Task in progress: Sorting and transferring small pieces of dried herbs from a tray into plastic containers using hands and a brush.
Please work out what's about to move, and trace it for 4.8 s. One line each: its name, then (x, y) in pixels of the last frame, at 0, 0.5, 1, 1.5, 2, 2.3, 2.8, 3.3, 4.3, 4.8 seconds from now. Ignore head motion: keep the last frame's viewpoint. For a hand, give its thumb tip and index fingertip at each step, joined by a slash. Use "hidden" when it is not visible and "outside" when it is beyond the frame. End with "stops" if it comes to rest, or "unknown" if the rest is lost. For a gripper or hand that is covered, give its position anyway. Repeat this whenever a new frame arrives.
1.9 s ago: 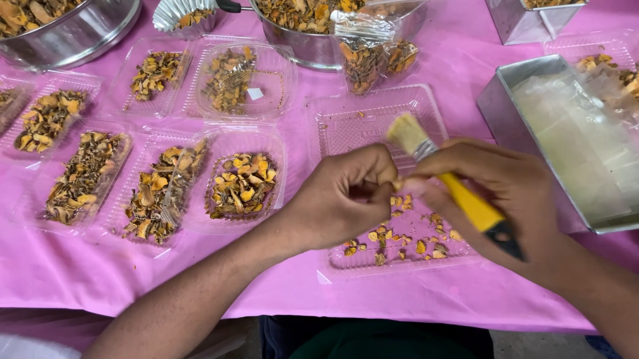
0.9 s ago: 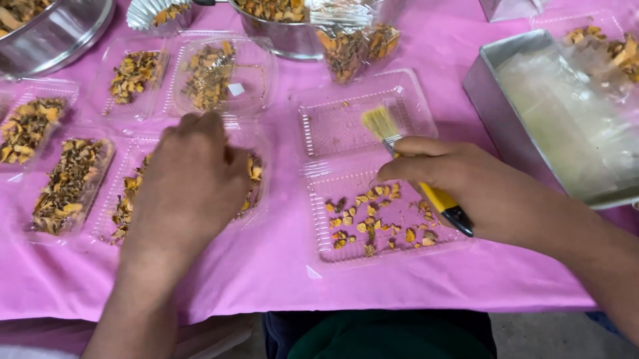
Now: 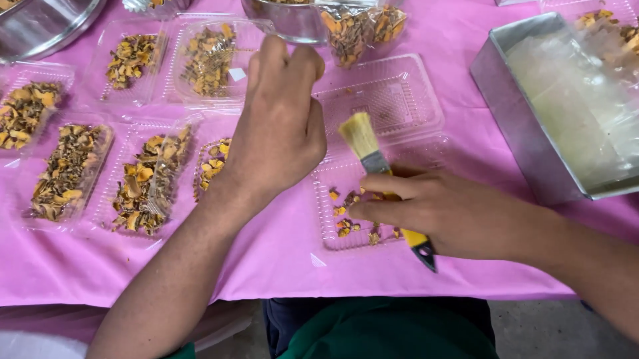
yellow-handled paintbrush: (387, 189) (404, 179) (439, 139) (441, 137) (474, 152) (456, 176) (437, 141) (431, 149) (452, 186) (434, 159)
dried herb piece: hidden hidden (393, 160) (387, 156) (373, 136) (359, 130) (383, 148) (392, 157) (361, 133) hidden
left hand: (291, 109)/(315, 89) (341, 144)/(352, 131) (389, 170)/(381, 182) (381, 156)/(371, 177) (370, 136)/(352, 157) (360, 129)/(353, 151) (373, 149)/(370, 165) (384, 160)/(384, 164) (359, 142)/(352, 142) (222, 153)/(212, 171)
right hand: (428, 209)/(353, 217) (381, 212)/(376, 211) (400, 162)/(395, 155) (416, 150)/(400, 130) (459, 147)/(485, 94) (448, 177)/(443, 173) (416, 154)/(400, 145) (404, 154)/(402, 155) (448, 189)/(425, 164) (422, 177)/(385, 176)

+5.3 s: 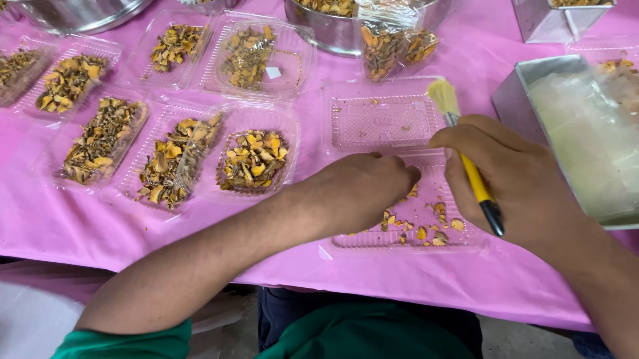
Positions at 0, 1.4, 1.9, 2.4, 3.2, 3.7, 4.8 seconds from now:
yellow-handled paintbrush: (465, 158) (444, 162) (516, 173) (497, 155) (466, 145) (479, 187) (407, 183)
dried herb piece: hidden (413, 163) (402, 136) (397, 127) (417, 148) hidden hidden
left hand: (367, 192)/(398, 195) (409, 166)/(411, 175) (397, 142)/(397, 148) (392, 133)/(392, 139) (412, 152)/(407, 164) (392, 146)/(377, 153) (313, 130)/(302, 140)
right hand: (461, 148)/(439, 149) (417, 169)/(419, 168) (495, 154)/(462, 158) (474, 139)/(460, 138) (424, 143)/(426, 150) (471, 181)/(458, 181) (426, 209)/(383, 201)

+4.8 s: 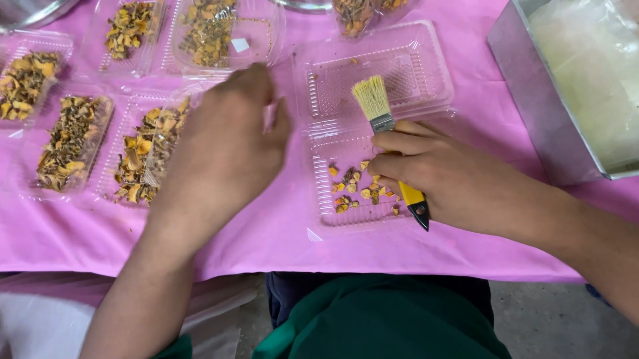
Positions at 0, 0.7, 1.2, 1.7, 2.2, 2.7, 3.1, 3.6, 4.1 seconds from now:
yellow-handled paintbrush: (393, 152) (444, 107) (446, 102) (518, 138) (496, 167) (482, 107) (459, 112) (484, 118) (470, 168)
dried herb piece: hidden (396, 136) (399, 123) (383, 115) (370, 98) (384, 108) (406, 114) (395, 106) (375, 88)
left hand: (279, 106)/(267, 120) (381, 125)/(386, 140) (388, 126)/(385, 139) (374, 128)/(361, 132) (366, 111)/(355, 118) (368, 122)/(369, 123) (393, 120)/(390, 134) (384, 139)/(371, 133) (370, 119)/(358, 120)
right hand: (417, 177)/(370, 175) (403, 141)/(414, 136) (409, 120)/(415, 130) (480, 124)/(512, 134) (487, 139)/(447, 142) (453, 98)/(429, 98) (410, 118)/(420, 110) (450, 114)/(452, 61) (444, 149)/(425, 126)

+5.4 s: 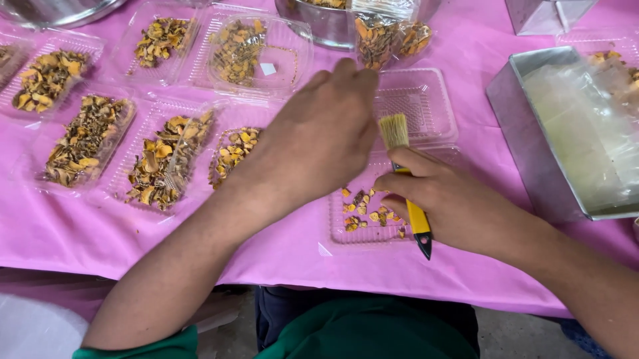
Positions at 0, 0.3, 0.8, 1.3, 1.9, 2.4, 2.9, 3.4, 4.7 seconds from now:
yellow-handled paintbrush: (407, 185) (412, 183) (454, 157) (444, 164) (482, 181) (450, 164) (469, 176) (490, 194) (391, 197)
dried herb piece: hidden hidden (403, 155) (397, 146) (390, 135) (402, 150) (409, 154) (387, 128) hidden
left hand: (359, 118)/(364, 111) (391, 120)/(385, 136) (399, 151)/(405, 159) (389, 160)/(391, 164) (387, 144)/(379, 147) (393, 151)/(389, 162) (404, 161)/(403, 166) (379, 138)/(375, 143) (289, 100)/(321, 59)
right hand: (384, 202)/(379, 196) (385, 189)/(383, 192) (416, 161)/(417, 156) (415, 166)/(407, 159) (438, 150)/(428, 150) (409, 157)/(412, 147) (412, 165)/(413, 171) (448, 173)/(435, 158) (369, 207)/(367, 200)

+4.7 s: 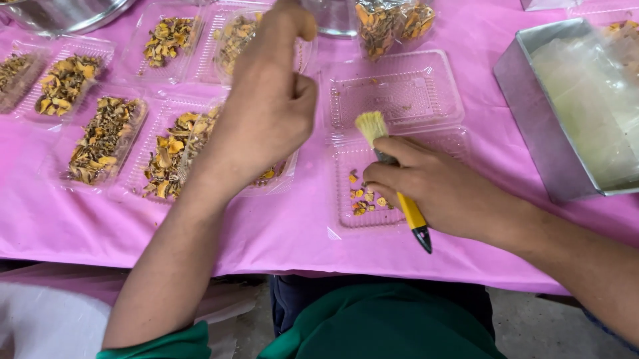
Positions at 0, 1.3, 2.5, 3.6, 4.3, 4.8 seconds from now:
yellow-handled paintbrush: (395, 179) (531, 122) (473, 152) (477, 143) (481, 114) (470, 123)
dried herb piece: hidden (413, 109) (416, 124) (357, 109) hidden hidden
left hand: (289, 87)/(317, 44) (405, 114)/(395, 125) (406, 121)/(396, 138) (347, 124)/(347, 142) (320, 180)/(373, 158) (389, 200)/(418, 210)
right hand: (373, 191)/(372, 184) (467, 90)/(465, 73) (424, 138)/(427, 127) (439, 123)/(425, 120) (451, 102)/(451, 100) (453, 114)/(442, 108)

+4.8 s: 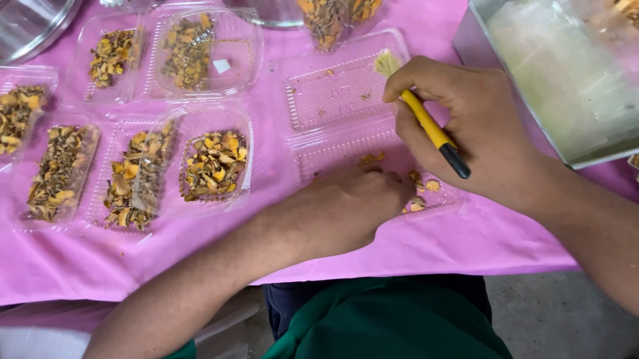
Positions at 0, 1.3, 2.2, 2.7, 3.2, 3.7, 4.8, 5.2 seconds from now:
yellow-handled paintbrush: (421, 114) (411, 130) (398, 134) (411, 143) (438, 143) (424, 165) (411, 125) (461, 96)
dried herb piece: hidden (355, 127) (350, 131) (325, 114) (313, 106) (315, 115) (357, 134) (344, 121)
left hand: (355, 201)/(386, 208) (354, 131)/(363, 139) (344, 133)/(338, 148) (319, 119)/(306, 133) (309, 118)/(298, 132) (313, 123)/(309, 135) (354, 142)/(344, 154) (337, 135)/(325, 148)
right hand: (403, 106)/(390, 102) (359, 129)/(373, 149) (363, 133)/(360, 127) (385, 136)/(376, 123) (405, 146)/(392, 121) (397, 150)/(383, 141) (365, 130)/(369, 133) (424, 88)/(418, 74)

